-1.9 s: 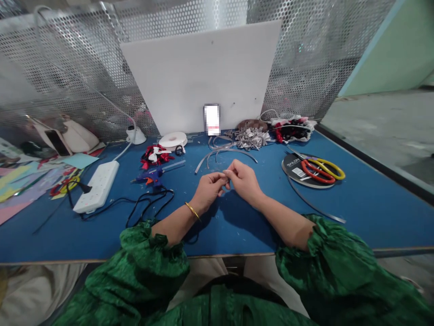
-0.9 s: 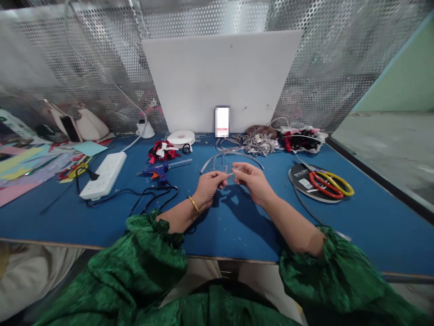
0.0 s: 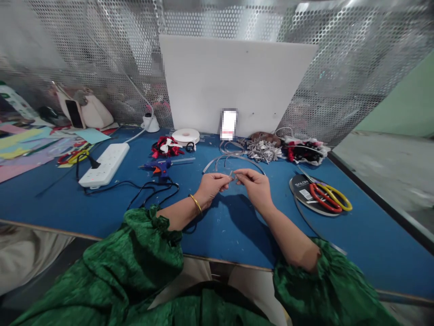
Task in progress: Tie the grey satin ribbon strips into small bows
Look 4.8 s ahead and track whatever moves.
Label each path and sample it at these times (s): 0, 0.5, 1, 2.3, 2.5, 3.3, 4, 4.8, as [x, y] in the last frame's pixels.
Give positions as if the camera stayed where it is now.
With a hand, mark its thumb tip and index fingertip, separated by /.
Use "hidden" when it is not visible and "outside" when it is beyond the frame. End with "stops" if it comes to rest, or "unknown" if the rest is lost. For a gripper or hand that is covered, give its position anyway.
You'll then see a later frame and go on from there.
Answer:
right hand: [238, 175]/[236, 174] [236, 178]/[233, 181] [234, 179]/[235, 180] [237, 183]/[233, 182] [236, 182]/[233, 182] [239, 177]/[236, 177] [237, 176]/[235, 179] [236, 176]/[237, 175]

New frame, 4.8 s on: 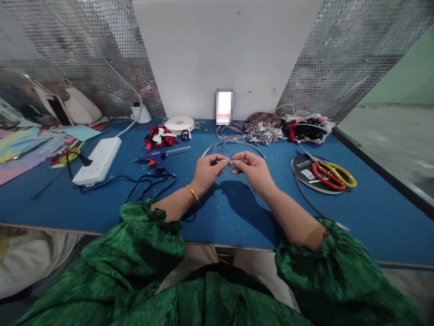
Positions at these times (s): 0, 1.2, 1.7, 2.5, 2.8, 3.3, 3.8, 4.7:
left hand: [229, 160]/[229, 163] [223, 156]/[221, 155] [230, 158]/[231, 161] [229, 157]/[228, 160] [227, 155]/[231, 159] [230, 160]/[229, 158] [230, 159]/[227, 160] [233, 164]/[226, 171]
right hand: [232, 162]/[234, 160] [230, 167]/[230, 171] [230, 164]/[230, 171] [229, 167]/[226, 173] [232, 164]/[231, 169] stops

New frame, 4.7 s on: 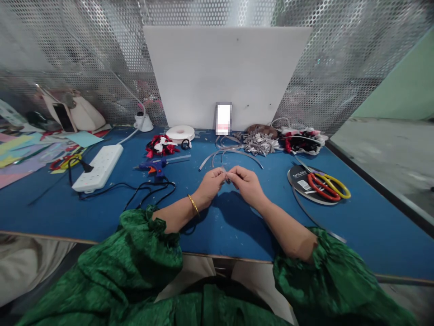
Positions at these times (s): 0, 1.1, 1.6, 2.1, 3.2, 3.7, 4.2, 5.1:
grey satin ribbon strip: [227, 176] [231, 179] [232, 184] [231, 175] stops
left hand: [232, 174]/[225, 180] [234, 180]/[226, 183] [233, 186]/[226, 188] [232, 176]/[229, 179] [234, 177]/[228, 180] [229, 176]/[226, 179] [231, 179]/[227, 182] [229, 174]/[227, 186]
right hand: [228, 174]/[229, 181] [231, 173]/[233, 178] [231, 176]/[234, 182] [233, 167]/[232, 173] [235, 176]/[234, 176] [232, 184]/[231, 185] [231, 182]/[232, 186] [231, 171]/[234, 183]

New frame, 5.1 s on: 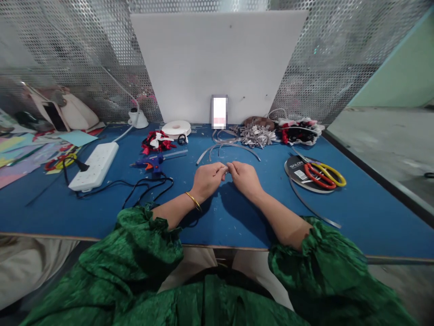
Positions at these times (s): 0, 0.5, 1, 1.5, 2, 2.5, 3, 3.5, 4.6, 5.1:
left hand: [226, 167]/[225, 179] [224, 164]/[224, 174] [227, 167]/[227, 174] [222, 162]/[221, 168] [223, 165]/[224, 164] [221, 167]/[226, 162] [220, 163]/[225, 160] [222, 169]/[228, 162] [222, 168]/[225, 159] [229, 169]/[227, 163]
right hand: [228, 164]/[232, 176] [229, 162]/[233, 175] [228, 167]/[228, 172] [225, 171]/[223, 159] [233, 161]/[232, 151] [227, 172]/[230, 176] [227, 173]/[233, 178] [230, 175]/[234, 178] [228, 175]/[230, 177] [229, 164]/[236, 168]

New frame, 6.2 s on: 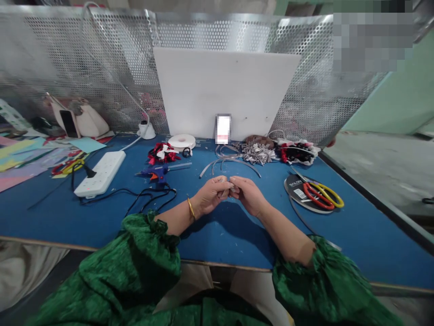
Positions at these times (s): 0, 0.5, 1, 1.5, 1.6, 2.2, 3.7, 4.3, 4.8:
left hand: [235, 185]/[221, 189] [233, 183]/[220, 186] [229, 176]/[224, 184] [227, 173]/[223, 185] [227, 172]/[224, 186] [230, 179]/[223, 185] [231, 179]/[224, 187] [230, 176]/[226, 185] [229, 180]/[224, 182]

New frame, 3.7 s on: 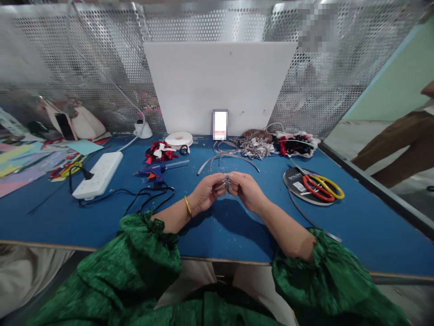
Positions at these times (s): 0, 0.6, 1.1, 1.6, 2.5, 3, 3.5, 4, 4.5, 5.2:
grey satin ribbon strip: [227, 182] [227, 180] [226, 176] [228, 177] [226, 181] [226, 176] [228, 179] [227, 176] [228, 173] [228, 177]
left hand: [227, 175]/[220, 183] [226, 172]/[222, 181] [226, 176]/[220, 179] [227, 178]/[220, 180] [225, 186]/[220, 181] [227, 182]/[221, 177] [230, 183]/[222, 179] [228, 183]/[221, 179] [228, 179]/[220, 178] [229, 179]/[223, 181]
right hand: [227, 175]/[235, 186] [230, 172]/[237, 183] [226, 178]/[231, 179] [226, 182]/[232, 180] [229, 185]/[233, 179] [225, 180]/[227, 177] [227, 181]/[237, 185] [228, 180]/[239, 187] [236, 164]/[236, 173] [229, 176]/[236, 187]

